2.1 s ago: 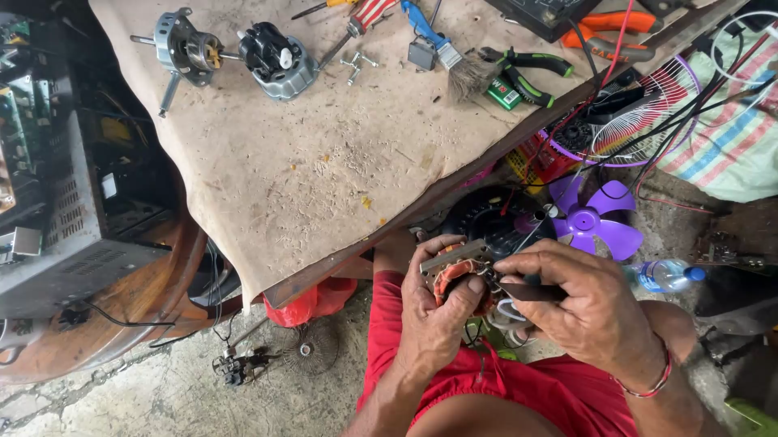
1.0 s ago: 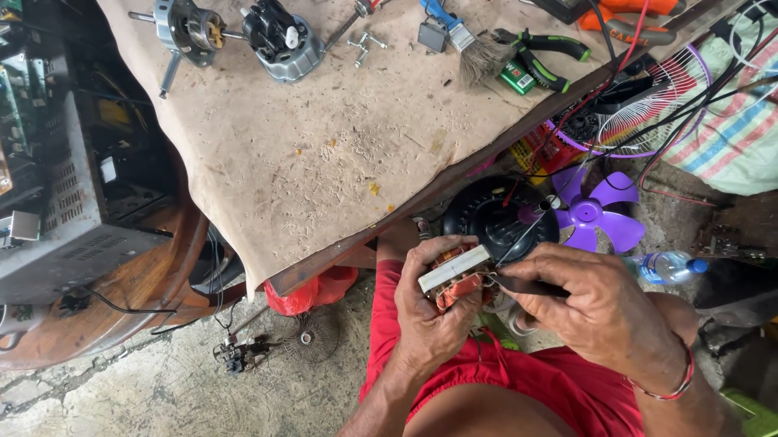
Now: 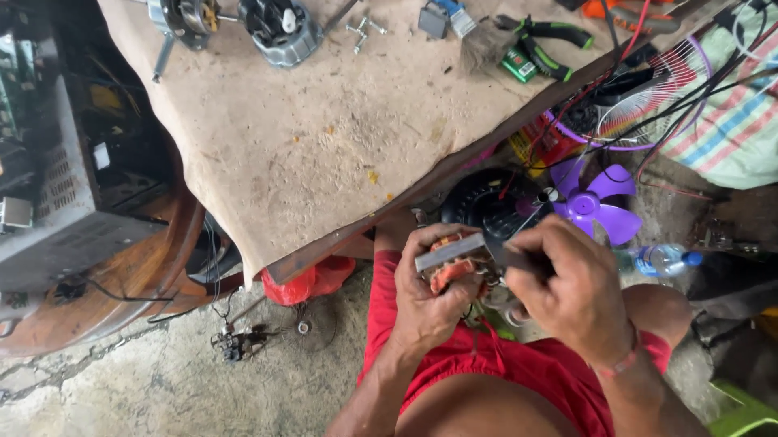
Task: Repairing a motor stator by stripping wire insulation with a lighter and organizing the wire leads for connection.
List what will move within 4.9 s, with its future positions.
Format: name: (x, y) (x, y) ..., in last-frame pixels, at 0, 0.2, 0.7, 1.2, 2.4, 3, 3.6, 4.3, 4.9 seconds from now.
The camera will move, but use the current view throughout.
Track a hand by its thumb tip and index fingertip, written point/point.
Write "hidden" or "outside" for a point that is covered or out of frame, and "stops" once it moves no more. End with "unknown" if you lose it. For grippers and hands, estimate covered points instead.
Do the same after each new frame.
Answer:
metal cutter blade: (513, 256) (535, 259) (537, 267) (512, 281) (536, 272) (528, 276) (518, 279) (508, 275) (509, 266)
left hand: (472, 276)/(460, 234) (481, 273)/(460, 231) (483, 270)/(456, 216) (484, 259)/(459, 220) (499, 271)/(471, 230) (484, 265)/(471, 231) (487, 261)/(466, 225) (484, 250)/(463, 222) (474, 251)/(458, 223)
right hand: (522, 259)/(519, 254) (530, 252)/(534, 255) (520, 260)/(509, 250) (503, 263)/(501, 246) (517, 269)/(507, 254) (513, 280)/(507, 255) (510, 276)/(499, 256) (512, 275)/(498, 255) (504, 275)/(493, 248)

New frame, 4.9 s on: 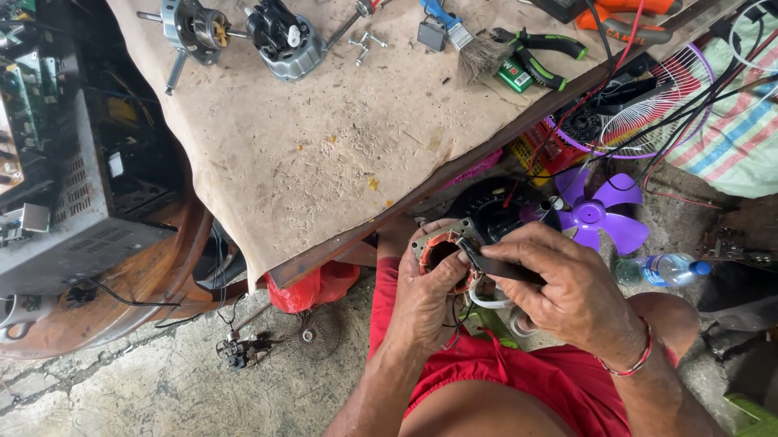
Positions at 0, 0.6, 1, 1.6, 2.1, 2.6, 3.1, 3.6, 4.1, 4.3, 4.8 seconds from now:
motor stator with copper windings and wire leads: (446, 252) (431, 245) (433, 253) (432, 251) (410, 230) (365, 163) (355, 159) stops
metal cutter blade: (503, 268) (519, 268) (491, 264) (495, 290) (486, 246) (461, 219) (448, 221) (456, 225) (456, 220) (436, 215) (430, 212)
left hand: (468, 253)/(454, 227) (453, 252)/(434, 221) (456, 256)/(433, 225) (449, 252)/(422, 226) (395, 236)/(390, 200) (359, 154)/(367, 125) (347, 139)/(354, 130) (358, 193)/(357, 176) (338, 217)/(344, 183) (307, 215)/(310, 192) (334, 200)/(329, 185)
right hand: (498, 278)/(487, 250) (507, 273)/(512, 258) (481, 269)/(484, 261) (489, 301)/(492, 285) (478, 256)/(478, 259) (462, 243)/(457, 247) (459, 242)/(444, 233) (470, 243)/(451, 220) (469, 240)/(451, 226) (451, 235)/(430, 214) (445, 233)/(424, 210)

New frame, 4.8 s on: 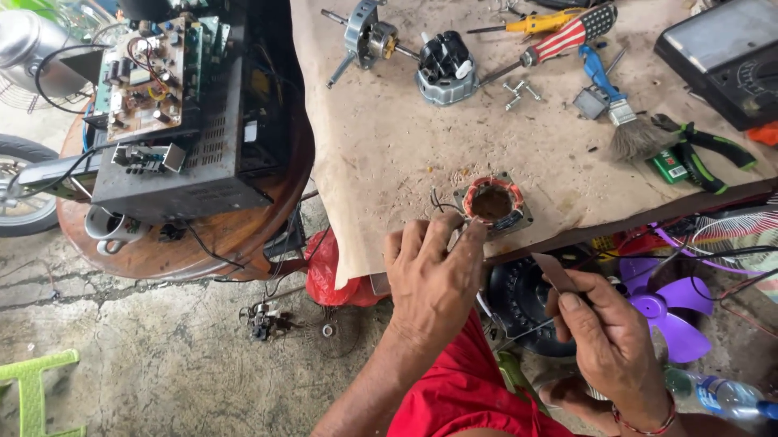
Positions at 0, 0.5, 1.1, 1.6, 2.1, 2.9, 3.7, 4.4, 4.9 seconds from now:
metal cutter blade: (554, 273) (503, 243) (496, 243) (483, 243) (472, 243) (463, 240) (531, 170) (538, 169) (538, 169)
left hand: (471, 234)/(477, 221) (465, 247)/(462, 239) (460, 259)/(460, 253) (457, 264)/(458, 275) (453, 261)/(457, 272) (456, 259)/(466, 259) (454, 246)/(468, 231) (461, 246)/(469, 239) (460, 242)/(466, 232)
right hand: (568, 300)/(546, 268) (514, 265)/(510, 235) (500, 260)/(497, 232) (493, 260)/(487, 234) (493, 259)/(480, 230) (484, 253)/(472, 226) (558, 179)/(552, 168) (486, 237)/(486, 199) (485, 239)/(492, 209)

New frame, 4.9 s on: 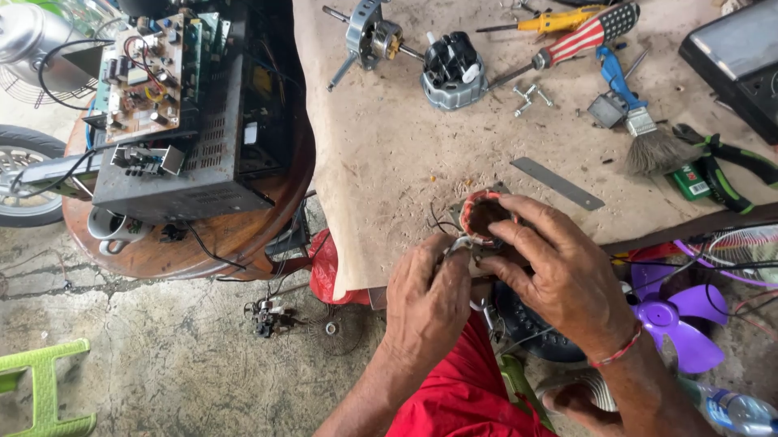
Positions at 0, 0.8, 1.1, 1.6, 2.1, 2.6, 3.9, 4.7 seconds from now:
left hand: (458, 259)/(465, 250) (457, 263)/(467, 241) (459, 266)/(469, 237) (452, 264)/(468, 237) (451, 262)/(468, 239) (456, 264)/(467, 240) (453, 265)/(465, 243) (453, 265)/(470, 232)
right hand: (484, 257)/(492, 226) (481, 269)/(488, 240) (490, 251)/(482, 229) (486, 244)/(480, 227) (490, 239)/(480, 231) (501, 237)/(487, 228) (486, 227)/(484, 225) (514, 244)/(504, 239)

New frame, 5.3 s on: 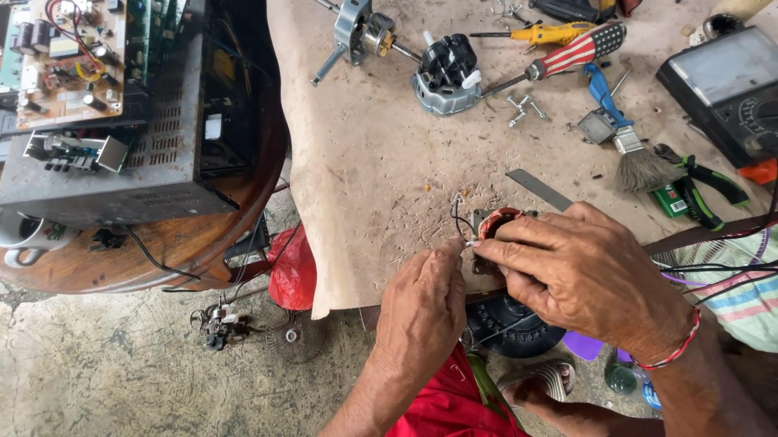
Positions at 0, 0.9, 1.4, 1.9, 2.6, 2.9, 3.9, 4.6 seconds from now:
left hand: (454, 268)/(458, 238) (456, 268)/(457, 242) (455, 268)/(457, 243) (457, 269)/(458, 245) (471, 264)/(468, 244) (473, 258)/(466, 246) stops
right hand: (502, 262)/(475, 250) (508, 261)/(493, 255) (512, 256)/(482, 249) (506, 260)/(487, 249) (500, 245)/(490, 230) (492, 249)/(481, 227) (492, 245)/(485, 223) (494, 245)/(488, 223)

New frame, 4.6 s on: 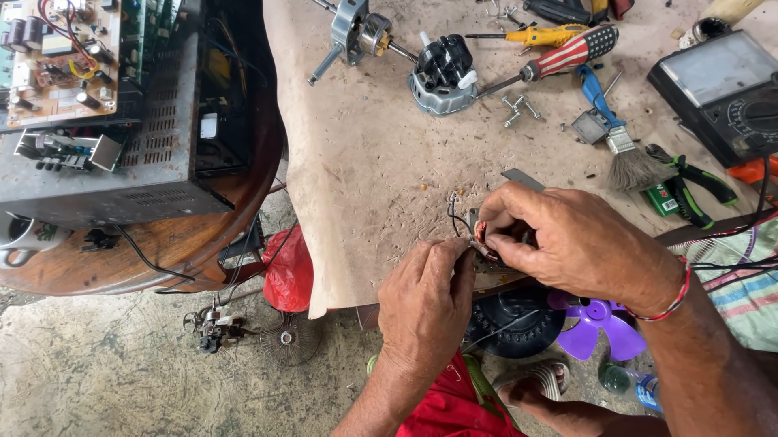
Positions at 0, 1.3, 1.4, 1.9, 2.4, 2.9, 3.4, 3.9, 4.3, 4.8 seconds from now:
motor stator with copper windings and wire leads: (495, 235) (496, 238) (495, 238) (496, 238) (492, 242) (493, 242) (533, 249) (544, 244) (544, 242) (538, 240)
left hand: (470, 253)/(461, 244) (467, 257)/(462, 247) (467, 254)/(462, 247) (469, 257)/(463, 246) (468, 258)/(462, 247) (472, 259)/(460, 256) (472, 283)/(464, 270) (506, 263)/(518, 253) (514, 268)/(512, 263) (512, 275)/(513, 270)
right hand: (491, 243)/(484, 220) (493, 240)/(491, 230) (495, 241)/(491, 231) (498, 223)/(489, 202) (483, 234)/(486, 228) (477, 211)/(477, 204) (535, 282)/(524, 273) (477, 319)/(513, 276) (525, 288)/(520, 273) (527, 287)/(520, 270)

